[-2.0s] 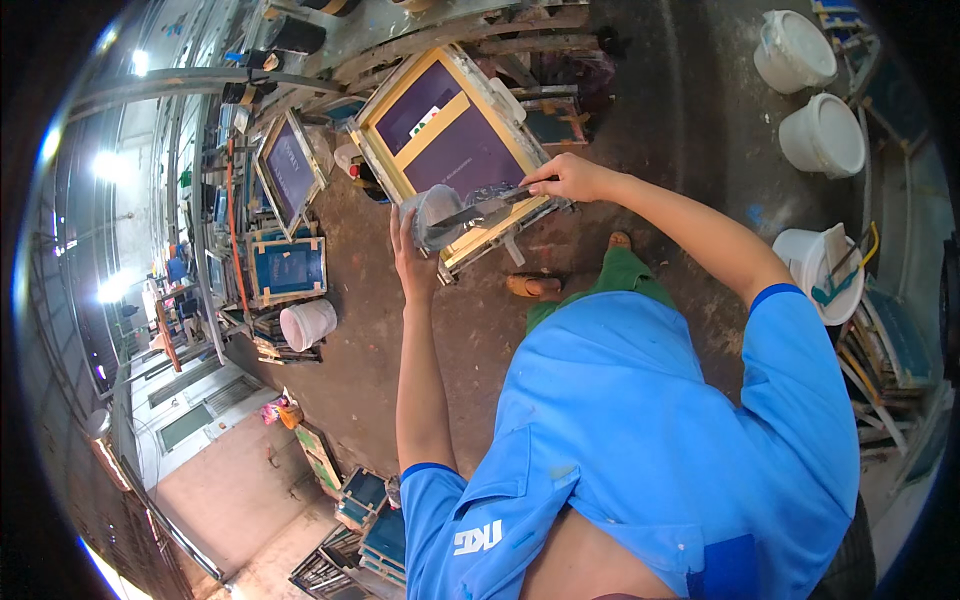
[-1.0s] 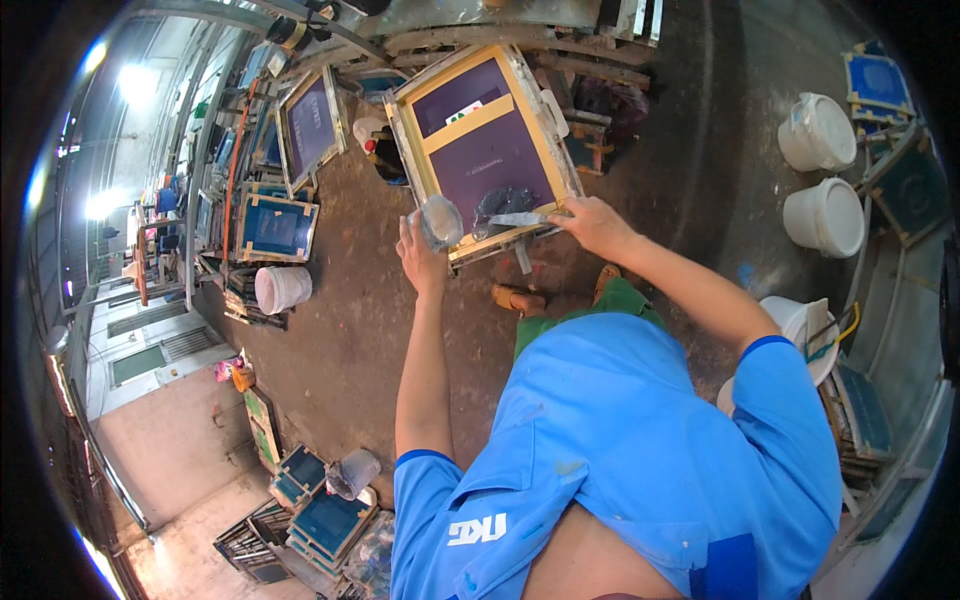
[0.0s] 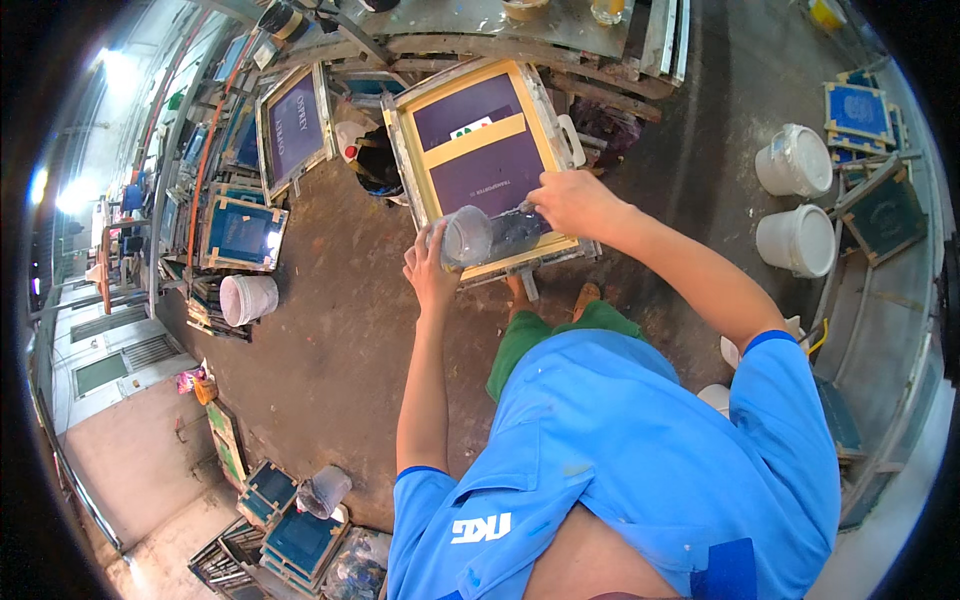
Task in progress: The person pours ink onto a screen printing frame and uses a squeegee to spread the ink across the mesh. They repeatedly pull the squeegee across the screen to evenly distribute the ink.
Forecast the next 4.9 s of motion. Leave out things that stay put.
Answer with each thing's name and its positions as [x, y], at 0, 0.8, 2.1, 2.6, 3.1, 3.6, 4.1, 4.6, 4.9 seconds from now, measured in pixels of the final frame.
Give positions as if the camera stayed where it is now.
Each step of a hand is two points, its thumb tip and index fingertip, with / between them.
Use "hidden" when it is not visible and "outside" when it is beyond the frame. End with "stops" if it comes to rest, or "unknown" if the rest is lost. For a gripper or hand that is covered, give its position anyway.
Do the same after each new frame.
purple screen printing frame with yellow tape: [483, 165] [483, 165] [483, 165] [483, 165] [483, 165] [503, 179] [400, 248] [241, 314] [186, 283]
clear plastic ink cup: [463, 237] [436, 201] [428, 7] stops
metal ink spatula: [513, 213] [454, 197] [496, 32] [429, 4] [422, 7] [422, 7] [422, 7] hidden hidden
left hand: [457, 269]/[441, 224] [459, 229]/[426, 206] [450, 26]/[417, 13] [411, 152]/[385, 143] [416, 250]/[418, 252] [439, 258]/[458, 265] [354, 340]/[379, 337] [248, 395]/[255, 384] [186, 362]/[195, 349]
right hand: [544, 212]/[544, 208] [518, 208]/[484, 198] [537, 69]/[531, 70] [425, 22]/[427, 21] [420, 39]/[423, 51] [591, 168]/[605, 169] [506, 216]/[505, 221] [269, 252]/[277, 249] [206, 230]/[212, 213]

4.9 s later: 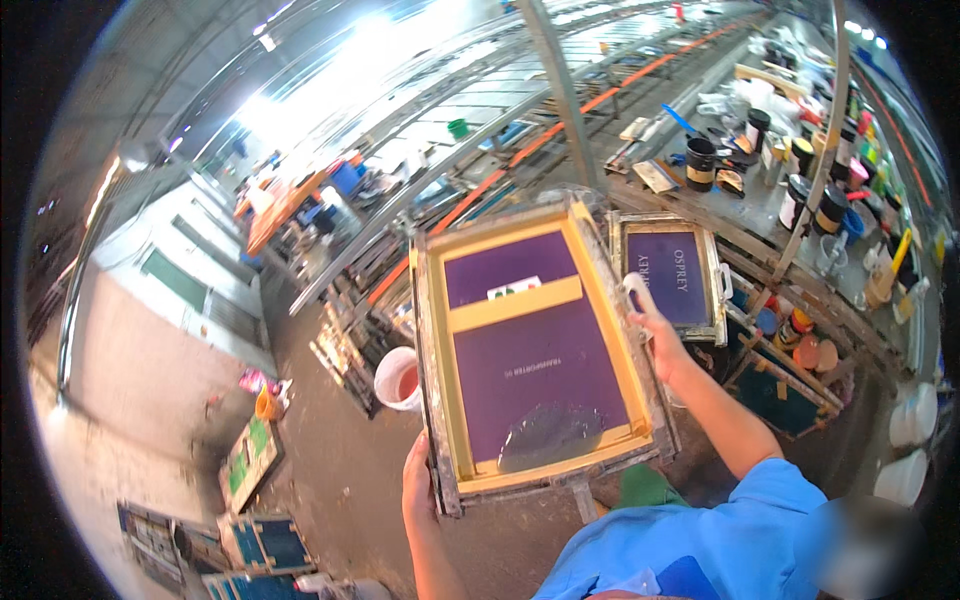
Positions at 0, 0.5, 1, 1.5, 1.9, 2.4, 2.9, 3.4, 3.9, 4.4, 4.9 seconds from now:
purple screen printing frame with yellow tape: [531, 348] [639, 112] [705, 95] [723, 110] [708, 97] [698, 59] [691, 50] [702, 57] [709, 67] [705, 68] [701, 60]
wooden squeegee with orange blade: [654, 177] [658, 186] [662, 194] [605, 168] [564, 123] [602, 75] [595, 79] [622, 37] [606, 41] [620, 39] [623, 47]
left hand: [419, 435]/[435, 426] [555, 250]/[571, 257] [667, 211]/[671, 228] [603, 207]/[614, 213] [557, 149]/[562, 145] [597, 80]/[606, 88] [593, 85]/[600, 92] [617, 41]/[624, 44] [600, 48]/[605, 51] [617, 48]/[628, 50] [616, 55]/[622, 59]
right hand: [634, 316]/[626, 299] [730, 119]/[726, 123] [769, 91]/[775, 103] [757, 101]/[767, 118] [732, 82]/[741, 94] [722, 53]/[730, 60] [714, 55]/[720, 59] [722, 60]/[724, 66] [724, 58]/[734, 72] [719, 60]/[728, 71] [712, 54]/[723, 68]

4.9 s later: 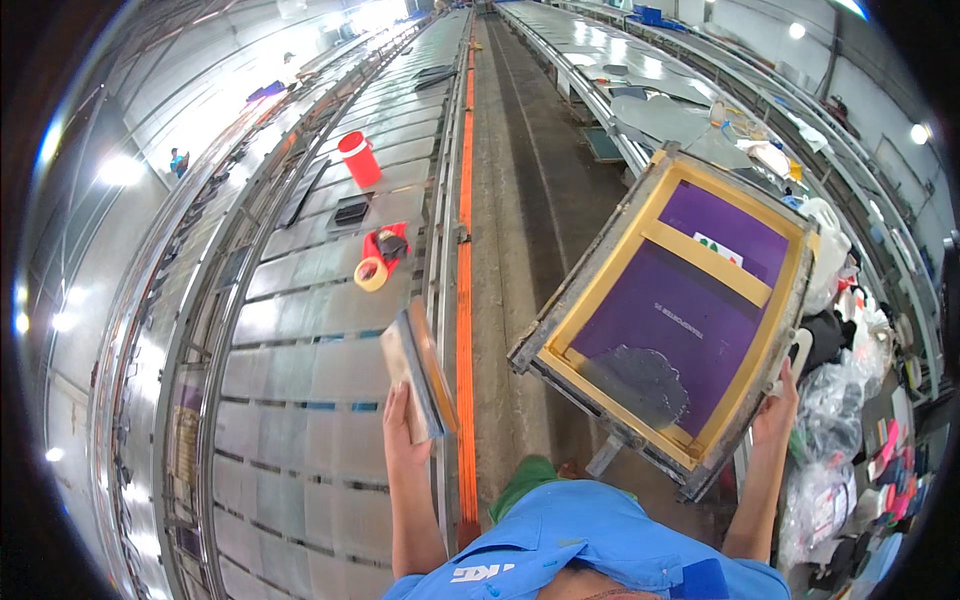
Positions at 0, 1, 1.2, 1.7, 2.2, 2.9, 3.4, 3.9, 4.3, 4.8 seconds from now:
purple screen printing frame with yellow tape: [678, 312] [658, 296] [610, 256] [516, 221] [522, 141] [585, 65] [691, 118] [686, 123] [682, 129] [685, 107]
wooden squeegee with orange blade: [418, 372] [530, 297] [505, 303] [426, 294] [437, 188] [509, 78] [651, 77] [652, 91] [643, 89] [640, 80]
left hand: [395, 386]/[409, 378] [519, 284]/[538, 307] [492, 288]/[508, 300] [410, 283]/[429, 285] [430, 172]/[437, 184] [506, 66]/[510, 78] [648, 67]/[656, 81] [651, 79]/[652, 96] stops
right hand: [788, 367]/[775, 359] [754, 323]/[750, 315] [701, 270]/[699, 265] [602, 211]/[602, 207] [576, 139]/[578, 139] [619, 80]/[632, 81] [724, 131]/[733, 137] [719, 141]/[726, 145] stops

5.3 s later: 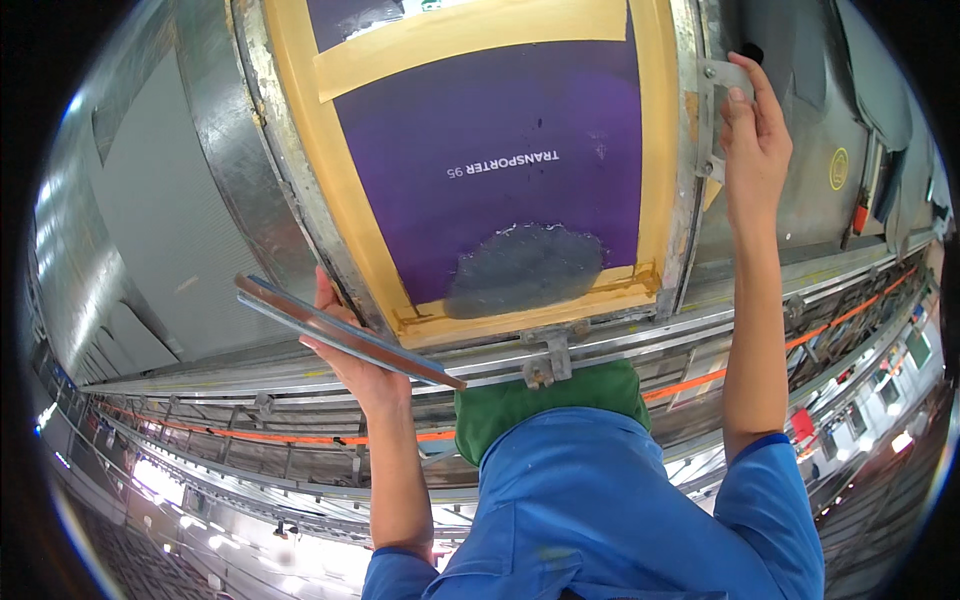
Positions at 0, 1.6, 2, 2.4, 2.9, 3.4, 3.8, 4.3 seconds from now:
purple screen printing frame with yellow tape: [487, 127] [231, 235] [189, 247] [200, 233] [203, 234] [202, 235] [202, 242] [184, 274]
wooden squeegee with orange blade: [348, 333] [210, 409] [194, 349] [242, 301] [234, 324] [225, 331] [253, 355] [213, 278]
left hand: [292, 330]/[326, 270] [214, 431]/[215, 401] [204, 378]/[189, 360] [228, 330]/[224, 305] [217, 353]/[216, 330] [213, 358]/[204, 336] [244, 378]/[233, 362] [200, 311]/[191, 282]
right hand: [731, 90]/[730, 58] [383, 52]/[382, 37] [255, 131]/[263, 112] [265, 139]/[271, 119] [276, 131]/[283, 106] [264, 118]/[264, 101] [264, 126]/[267, 108] [223, 209]/[223, 161]

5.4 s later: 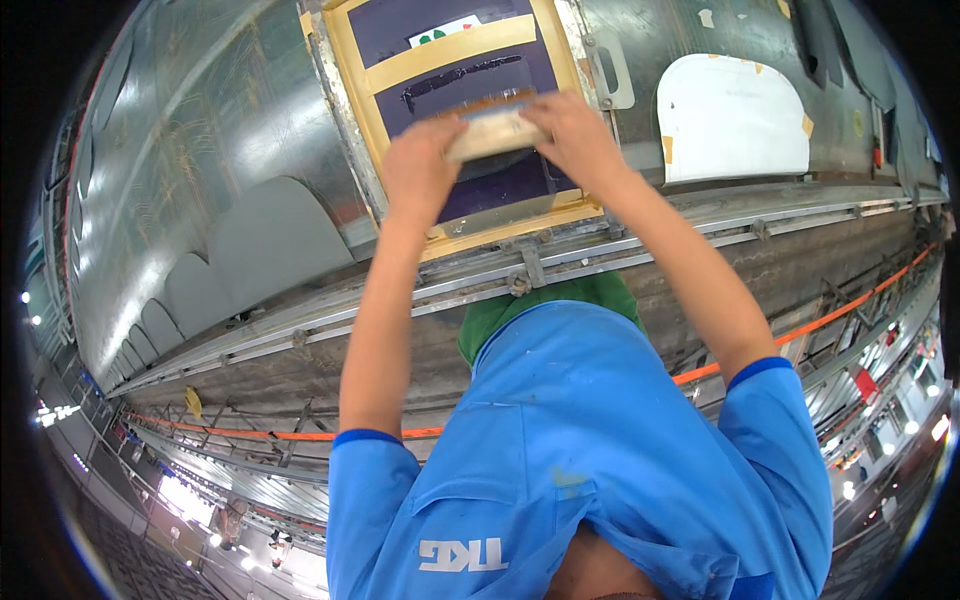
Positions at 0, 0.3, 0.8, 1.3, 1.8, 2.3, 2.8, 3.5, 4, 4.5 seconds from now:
purple screen printing frame with yellow tape: [465, 102] [465, 102] [474, 90] [282, 178] [292, 180] [277, 183] [277, 183] [291, 167] [202, 239] [204, 243]
wooden squeegee with orange blade: [492, 129] [502, 186] [509, 192] [322, 255] [317, 268] [284, 204] [307, 232] [307, 260] [230, 296] [228, 320]
left hand: [446, 158]/[462, 122] [468, 218]/[483, 184] [478, 229]/[489, 191] [313, 289]/[304, 259] [309, 300]/[301, 274] [266, 235]/[262, 205] [290, 258]/[290, 233] [297, 286]/[288, 261] [225, 322]/[217, 303] [221, 338]/[215, 325]
right hand: [541, 139]/[526, 111] [560, 182]/[560, 145] [606, 13]/[603, 4] [356, 88]/[362, 78] [352, 98]/[358, 88] [318, 132]/[323, 97] [343, 236]/[325, 218] [337, 80]/[348, 70] [216, 197]/[219, 188] [218, 200]/[219, 190]

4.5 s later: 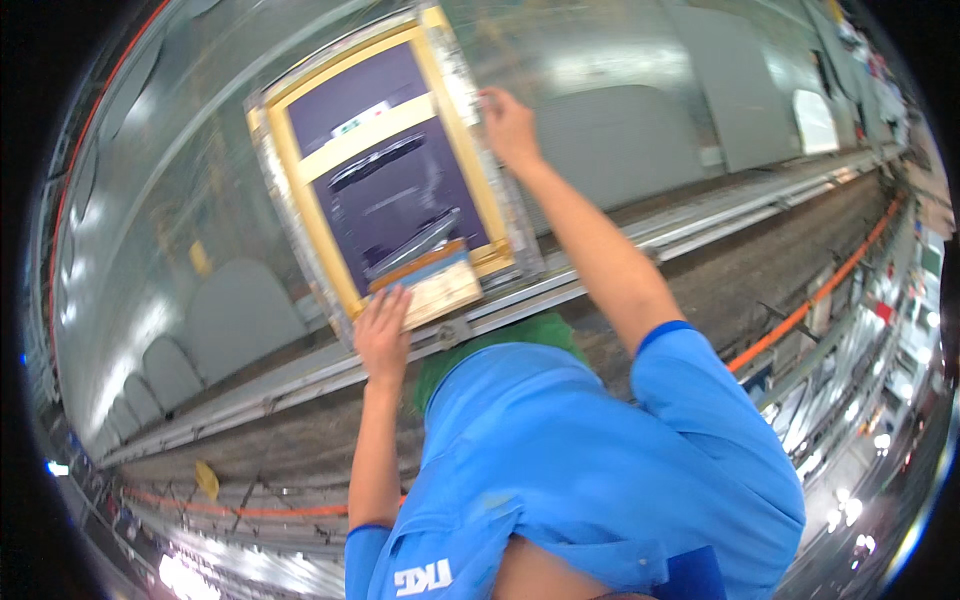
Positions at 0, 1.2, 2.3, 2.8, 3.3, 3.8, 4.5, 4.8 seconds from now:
purple screen printing frame with yellow tape: [384, 177] [388, 175] [234, 265] [225, 275] [225, 275] [244, 264] [166, 327] [176, 322]
wooden squeegee with orange blade: [427, 285] [421, 248] [260, 343] [240, 300] [254, 322] [260, 332] [192, 378] [197, 391]
left hand: [395, 322]/[407, 291] [392, 282]/[397, 249] [249, 372]/[243, 349] [227, 322]/[222, 303] [243, 340]/[242, 323] [252, 356]/[247, 334] [193, 397]/[184, 382] [195, 404]/[187, 392]
right hand: [483, 104]/[482, 95] [487, 111]/[497, 93] [275, 204]/[278, 196] [251, 243]/[254, 216] [284, 330]/[268, 310] [281, 190]/[288, 177] [173, 292]/[177, 282] [182, 284]/[186, 273]

